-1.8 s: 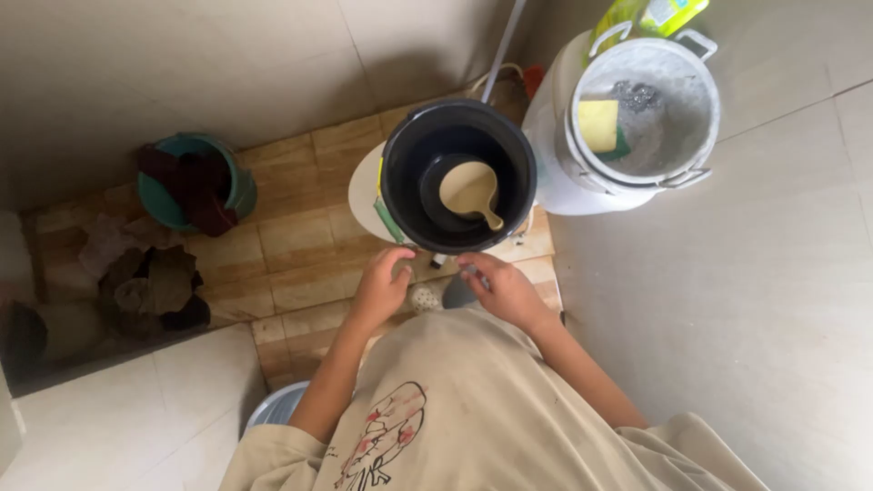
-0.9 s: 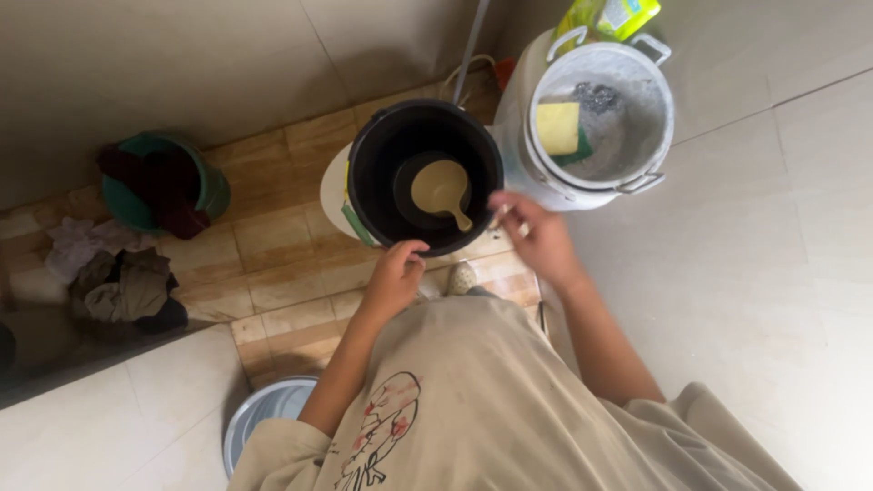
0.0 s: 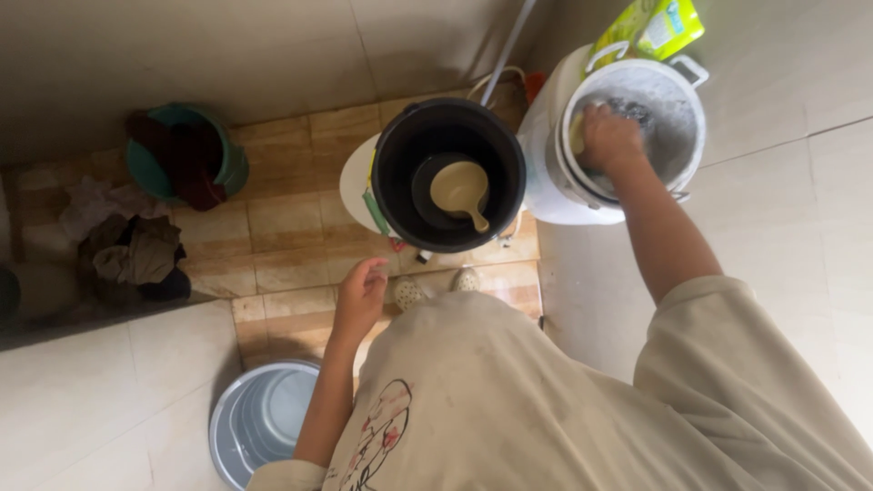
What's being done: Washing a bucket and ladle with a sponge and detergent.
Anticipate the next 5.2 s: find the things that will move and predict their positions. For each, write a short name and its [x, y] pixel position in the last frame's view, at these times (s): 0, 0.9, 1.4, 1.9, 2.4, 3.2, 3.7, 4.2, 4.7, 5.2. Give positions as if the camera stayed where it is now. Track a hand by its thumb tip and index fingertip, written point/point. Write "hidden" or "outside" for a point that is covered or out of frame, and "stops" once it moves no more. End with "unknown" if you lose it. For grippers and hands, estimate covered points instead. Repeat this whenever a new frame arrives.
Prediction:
yellow sponge: [578, 132] [502, 220] [513, 251] [466, 198] [445, 198] [414, 198] [424, 185] [444, 182] [464, 179] [485, 176]
beige plastic ladle: [460, 188] [451, 186] [430, 169] [443, 189] [458, 166] [437, 158] [449, 161] [448, 154] [470, 156] [471, 164]
left hand: [383, 277]/[385, 262] [473, 226]/[458, 224] [440, 220]/[437, 217] [407, 247]/[414, 251] [429, 248]/[432, 234] [413, 241]/[426, 244] [421, 248]/[440, 245] [423, 245]/[440, 239] [438, 240]/[452, 248] [442, 231]/[448, 259]
right hand: [575, 155]/[591, 111] [508, 218]/[492, 216] [515, 263]/[508, 265] [486, 208]/[479, 189] [441, 189]/[430, 180] [427, 209]/[416, 171] [423, 181]/[420, 166] [487, 174]/[478, 148] [460, 199]/[453, 183] [503, 182]/[480, 159]

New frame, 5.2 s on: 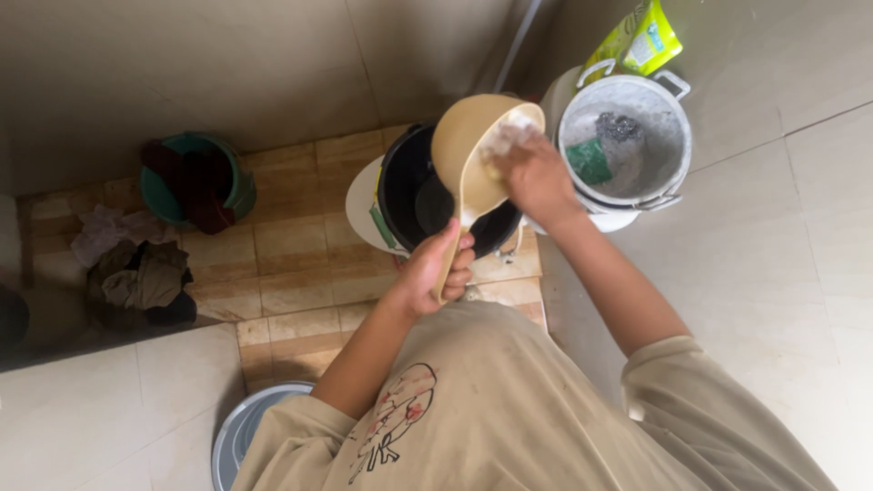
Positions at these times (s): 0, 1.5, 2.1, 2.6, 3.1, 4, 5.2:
yellow sponge: [492, 166] [465, 215] [521, 182] [476, 169] [494, 176] [485, 183] [461, 180]
beige plastic ladle: [480, 153] [460, 148] [461, 148] [458, 154] [469, 158] [469, 157] [487, 152]
left hand: [453, 220]/[460, 247] [443, 193]/[475, 208] [449, 207]/[456, 230] [462, 235]/[453, 240] [472, 240]/[466, 241] [471, 254]/[471, 228] [460, 256]/[456, 228]
right hand: [509, 175]/[487, 153] [485, 210]/[465, 196] [521, 196]/[519, 180] [469, 192]/[487, 183] [495, 183]/[505, 163] [486, 218]/[476, 199] [443, 190]/[450, 182]

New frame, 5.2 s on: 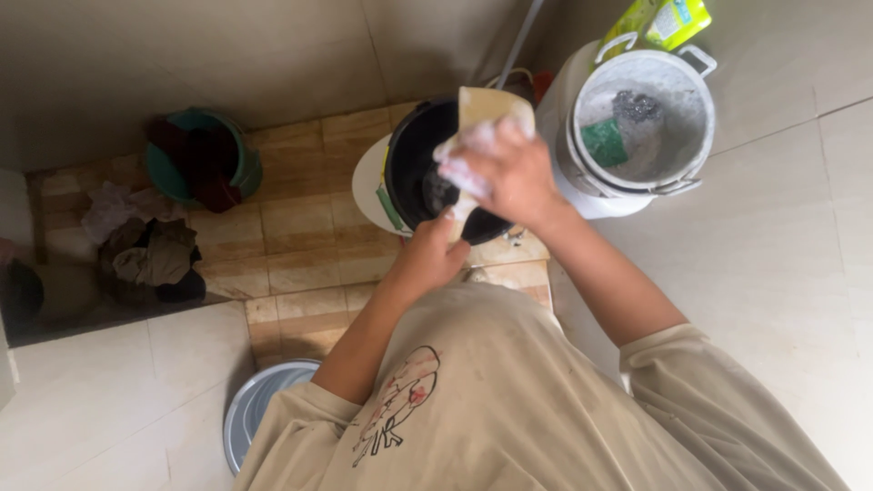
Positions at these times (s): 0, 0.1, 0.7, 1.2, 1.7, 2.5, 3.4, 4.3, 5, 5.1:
yellow sponge: [464, 160] [481, 131] [559, 116] [508, 154] [470, 148] [482, 123] [493, 155] [516, 224] [436, 216] [433, 219]
beige plastic ladle: [491, 130] [490, 172] [504, 175] [456, 139] [453, 155] [457, 162] [480, 158] [459, 160] [421, 135] [421, 135]
black bucket with green handle grip: [450, 170] [450, 170] [450, 170] [450, 170] [450, 170] [450, 170] [450, 170] [450, 170] [443, 153] [447, 153]
left hand: [464, 239]/[459, 210] [461, 244]/[460, 217] [454, 265]/[461, 253] [455, 236]/[457, 219] [456, 246]/[454, 232] [462, 257]/[467, 227] [451, 234]/[445, 209] [439, 204]/[436, 182] [391, 193]/[382, 196] [393, 190]/[381, 193]
right hand: [445, 170]/[452, 161] [472, 139]/[465, 123] [590, 126]/[557, 109] [490, 190]/[501, 167] [475, 179]/[474, 160] [486, 152]/[492, 116] [493, 182]/[490, 166] [519, 224]/[534, 207] [437, 224]/[434, 210] [430, 229]/[430, 217]

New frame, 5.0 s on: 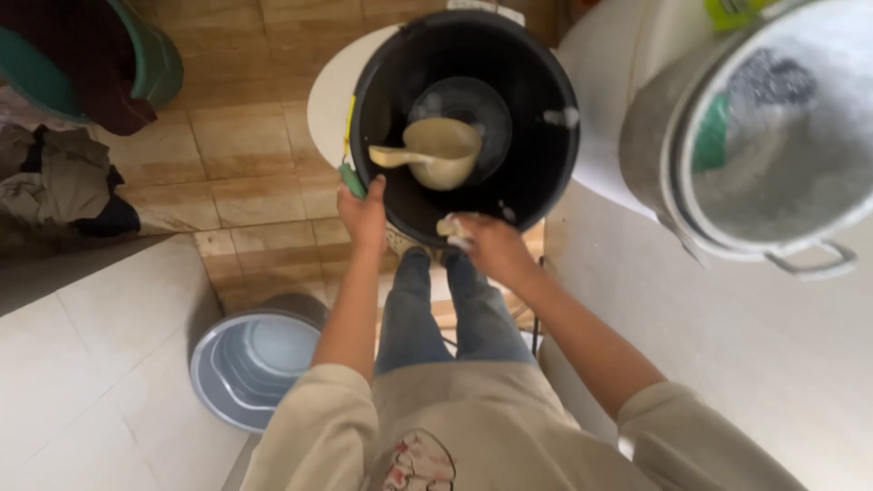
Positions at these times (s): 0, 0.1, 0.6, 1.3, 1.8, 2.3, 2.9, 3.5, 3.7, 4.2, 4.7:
yellow sponge: [452, 229] [445, 226] [468, 201] [464, 222] [398, 156] [425, 160] [391, 123] [410, 165] [389, 108] [409, 141] [379, 102]
black bucket with green handle grip: [464, 130] [471, 132] [467, 126] [474, 121] [489, 119] [479, 120] [481, 119] [468, 113] [478, 127] [460, 115] [464, 115]
left hand: [381, 177]/[368, 176] [384, 174]/[366, 175] [383, 175]/[360, 171] [389, 166]/[364, 161] [383, 173]/[383, 170] [395, 167]/[362, 153] [376, 163]/[375, 164] [383, 192]/[384, 195] [411, 217]/[412, 222] [366, 135]/[347, 126] [371, 143]/[351, 131]
right hand: [453, 241]/[450, 220] [442, 242]/[441, 222] [459, 209]/[454, 202] [467, 228]/[467, 216] [392, 155]/[405, 145] [420, 182]/[425, 171] [394, 115]/[403, 100] [411, 172]/[406, 169] [386, 106]/[389, 99] [404, 161]/[415, 139] [377, 101]/[381, 105]

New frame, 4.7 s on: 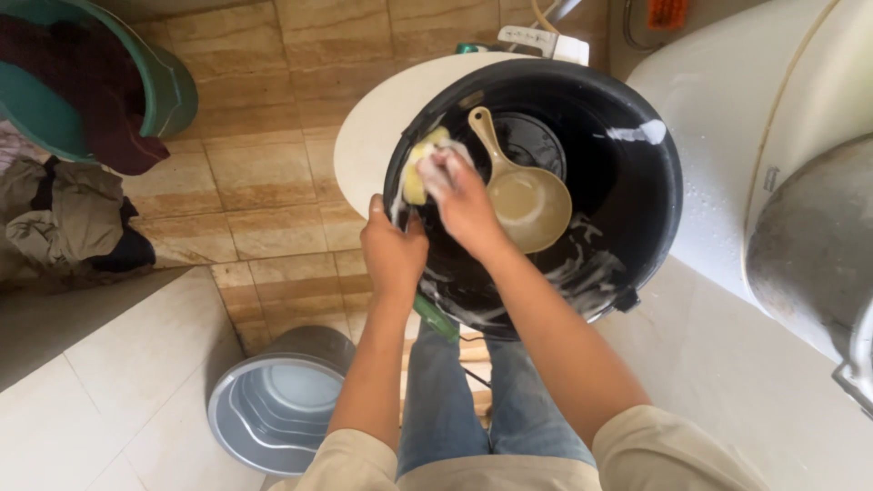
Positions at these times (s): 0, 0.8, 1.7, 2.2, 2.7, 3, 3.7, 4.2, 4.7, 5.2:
yellow sponge: [424, 166] [461, 112] [558, 100] [475, 132] [490, 97] [507, 103] [617, 143] [537, 292] [575, 146] [541, 277]
right hand: [424, 167]/[425, 167] [477, 95]/[465, 103] [562, 103]/[588, 100] [471, 133]/[462, 132] [490, 96]/[506, 92] [530, 100]/[520, 91] [599, 193]/[584, 169] [555, 297]/[556, 292] [563, 196]/[554, 161] [528, 289]/[554, 281]

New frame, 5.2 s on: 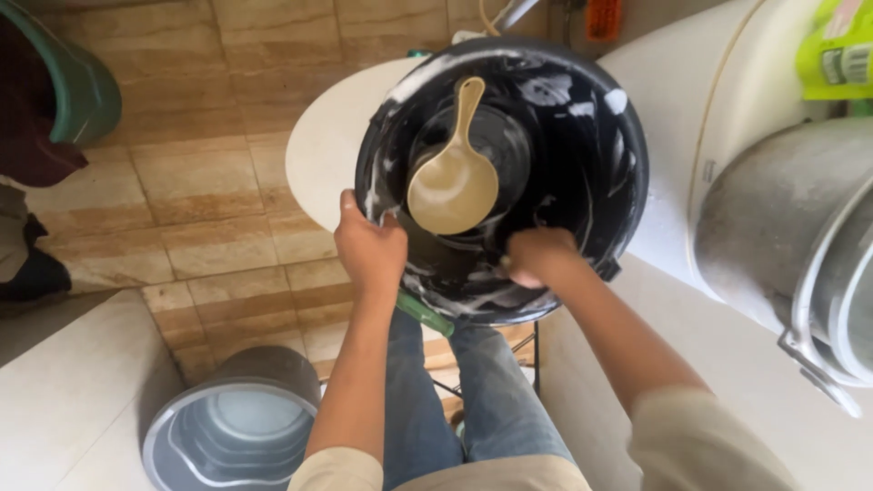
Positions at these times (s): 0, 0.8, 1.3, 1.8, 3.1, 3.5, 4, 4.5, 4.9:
yellow sponge: [509, 263] [529, 75] [482, 247] [580, 243] outside [868, 261] stops
black bucket with green handle grip: [501, 180] [509, 174] [505, 182] [494, 182] [458, 183] [425, 174] [427, 175] [406, 191] [429, 175]
beige hose with spray nozzle: hidden hidden hidden hidden hidden [605, 159] [539, 138] [524, 214] [631, 308]
left hand: [388, 211]/[361, 190] [392, 210]/[372, 185] [387, 211]/[361, 190] [380, 213]/[348, 188] [348, 219]/[328, 209] [328, 242]/[307, 221] [326, 239]/[302, 220] [311, 244]/[275, 230] [416, 323]/[388, 296]
right hand: [497, 275]/[522, 265] [513, 108]/[510, 86] [460, 230]/[456, 218] [546, 279]/[564, 259] [707, 453]/[730, 465] [608, 378]/[610, 377] [520, 216]/[535, 195] [502, 266]/[505, 243] [602, 345]/[628, 273]

